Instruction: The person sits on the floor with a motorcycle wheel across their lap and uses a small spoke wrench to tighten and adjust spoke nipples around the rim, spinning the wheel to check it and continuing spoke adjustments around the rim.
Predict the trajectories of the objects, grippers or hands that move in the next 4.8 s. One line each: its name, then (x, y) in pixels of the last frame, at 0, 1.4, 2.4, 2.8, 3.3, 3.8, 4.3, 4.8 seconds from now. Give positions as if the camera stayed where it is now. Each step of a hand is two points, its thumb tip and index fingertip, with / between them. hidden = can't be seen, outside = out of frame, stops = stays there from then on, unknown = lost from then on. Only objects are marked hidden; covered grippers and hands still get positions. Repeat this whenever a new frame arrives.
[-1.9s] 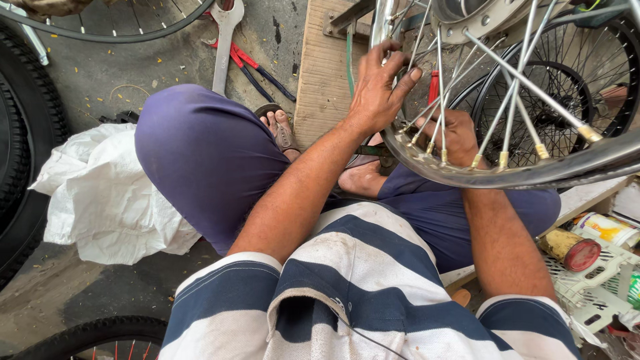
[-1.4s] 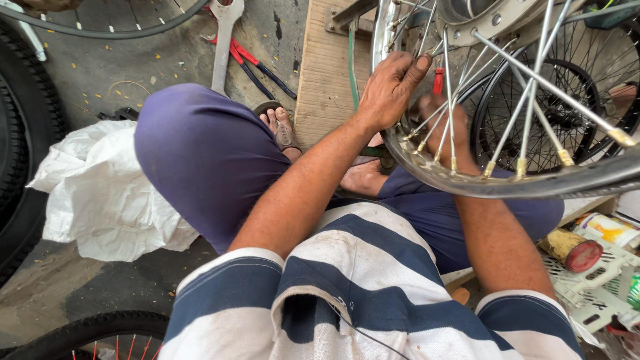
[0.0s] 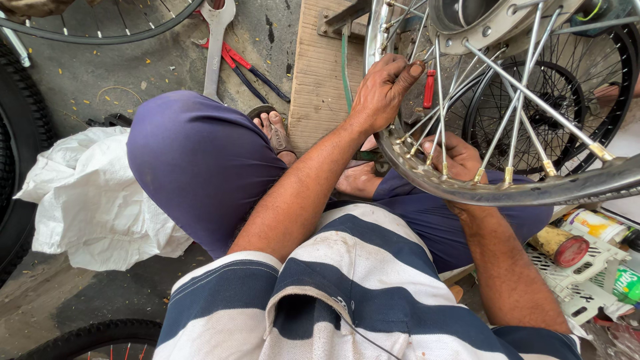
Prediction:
small metal spoke wrench: (413, 142) (415, 123) (413, 124) (411, 124) (414, 125) (417, 127) stops
right hand: (427, 144)/(421, 146) (426, 126)/(424, 130) (423, 89)/(414, 109) (418, 126)/(413, 125) (424, 84)/(411, 84) (407, 83)/(393, 90) (436, 126)/(429, 129) (422, 113)/(414, 133)

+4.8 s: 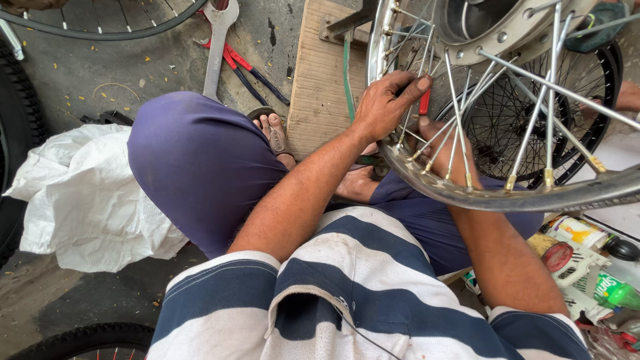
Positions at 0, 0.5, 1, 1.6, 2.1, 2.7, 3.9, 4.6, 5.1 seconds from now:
chrome spoked motorcycle wheel: (508, 50) (506, 58) (505, 52) (503, 55) (496, 63) (501, 54) (500, 65) (503, 18) (578, 46)
small metal spoke wrench: (416, 137) hidden hidden (415, 137) (404, 131) hidden hidden hidden (611, 203)
left hand: (427, 84)/(420, 88) (425, 85)/(416, 84) (429, 122)/(416, 66) (415, 81)/(392, 50) (427, 106)/(392, 49) (430, 100)/(393, 48) (431, 102)/(392, 51) (390, 50)/(365, 29) (373, 20)/outside
right hand: (421, 120)/(412, 140) (419, 86)/(407, 93) (430, 84)/(426, 101) (426, 133)/(430, 137) (405, 123)/(401, 127) (417, 93)/(409, 113) (415, 128)/(410, 132) (403, 113)/(401, 114) (608, 205)/(600, 168)

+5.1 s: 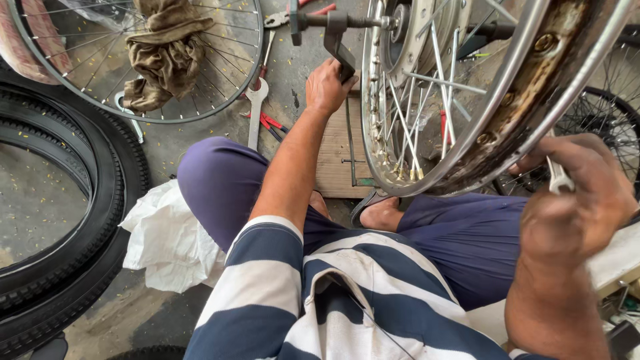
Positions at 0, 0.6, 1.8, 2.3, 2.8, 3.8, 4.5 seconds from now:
small metal spoke wrench: (558, 178) (435, 208) (437, 204) (438, 202) (441, 203) (448, 209) (441, 208)
right hand: (546, 178)/(544, 147) (413, 199)/(422, 192) (418, 191)/(429, 191) (415, 196)/(427, 191) (410, 203)/(425, 189) (421, 199)/(432, 186) (417, 196)/(425, 184)

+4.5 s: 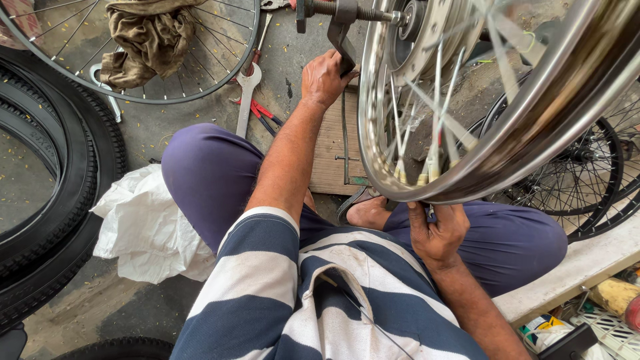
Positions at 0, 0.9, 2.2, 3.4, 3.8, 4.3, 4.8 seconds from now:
chrome spoked motorcycle wheel: (470, 50) (468, 49) (479, 69) (474, 69) (472, 68) (473, 74) (470, 61)
small metal spoke wrench: (432, 213) (425, 210) (408, 153) (404, 158) hidden hidden hidden
left hand: (362, 68)/(349, 54) (363, 68)/(348, 54) (365, 124)/(363, 115) (383, 178)/(381, 168) (434, 219)/(425, 182) (451, 219)/(437, 190) (454, 213)/(442, 187)
right hand: (408, 199)/(418, 187) (403, 197)/(416, 181) (420, 159)/(416, 150) (408, 163)/(406, 148) (394, 139)/(402, 146) (396, 120)/(395, 130) (388, 99)/(390, 104)

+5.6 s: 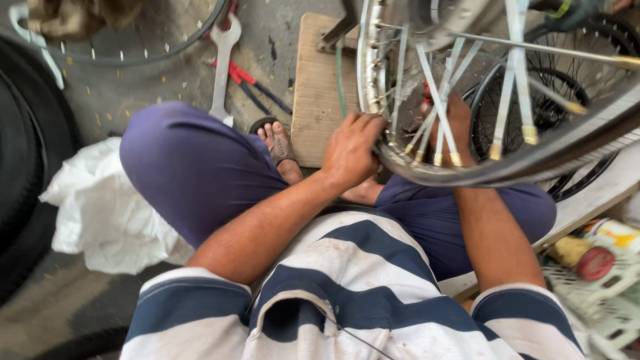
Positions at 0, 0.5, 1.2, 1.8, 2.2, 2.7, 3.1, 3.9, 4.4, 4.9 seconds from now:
chrome spoked motorcycle wheel: (490, 30) (431, 58) (431, 89) (458, 77) (485, 41) (490, 30) (486, 29) (483, 39) stops
left hand: (371, 151)/(384, 119) (352, 152)/(362, 130) (353, 153)/(361, 132) (356, 149)/(366, 132) (364, 147)/(369, 123) (381, 152)/(381, 127) (408, 181)/(395, 152) (439, 188)/(428, 168) (372, 141)/(376, 125) (371, 138)/(373, 119)
right hand: (418, 104)/(426, 93) (409, 127)/(417, 124) (390, 100)/(397, 95) (424, 98)/(425, 93) (429, 136)/(430, 122) (433, 140)/(436, 134) (417, 148)/(419, 135) (400, 130)/(409, 123) (418, 136)/(417, 132) (420, 139)/(420, 137)

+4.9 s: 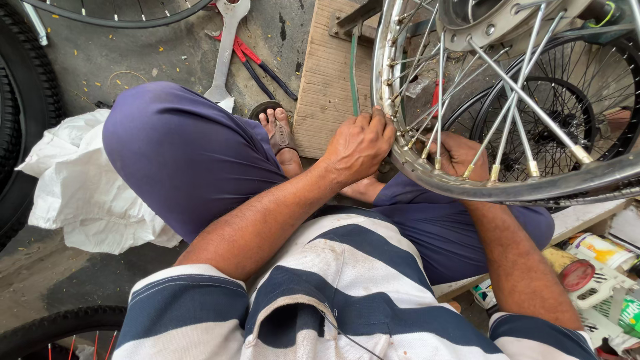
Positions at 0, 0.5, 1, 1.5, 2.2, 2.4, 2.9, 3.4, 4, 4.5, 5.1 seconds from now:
chrome spoked motorcycle wheel: (510, 40) (510, 42) (508, 47) (503, 60) (511, 44) (516, 38) (517, 37) (512, 45) (513, 35) (521, 30) (524, 31)
small metal spoke wrench: (424, 140) (424, 144) (415, 142) hidden hidden hidden (421, 138) hidden hidden (424, 139) (412, 134)
left hand: (380, 136)/(383, 116) (383, 139)/(384, 124) (382, 143)/(382, 126) (383, 147)/(384, 129) (383, 144)/(388, 126) (385, 140)/(386, 126) (387, 138)/(385, 130) (391, 151)/(388, 142) (388, 144)/(386, 138) (383, 135)/(380, 126) (387, 141)/(385, 129)
right hand: (430, 142)/(429, 140) (431, 148)/(430, 144) (423, 138)/(418, 138) (424, 135)/(421, 135) (421, 58)/(412, 71) (408, 80)/(403, 94) (429, 125)/(423, 131) (451, 112)/(444, 121) (429, 73)/(420, 83) (428, 147)/(425, 143) (415, 130)/(416, 119)

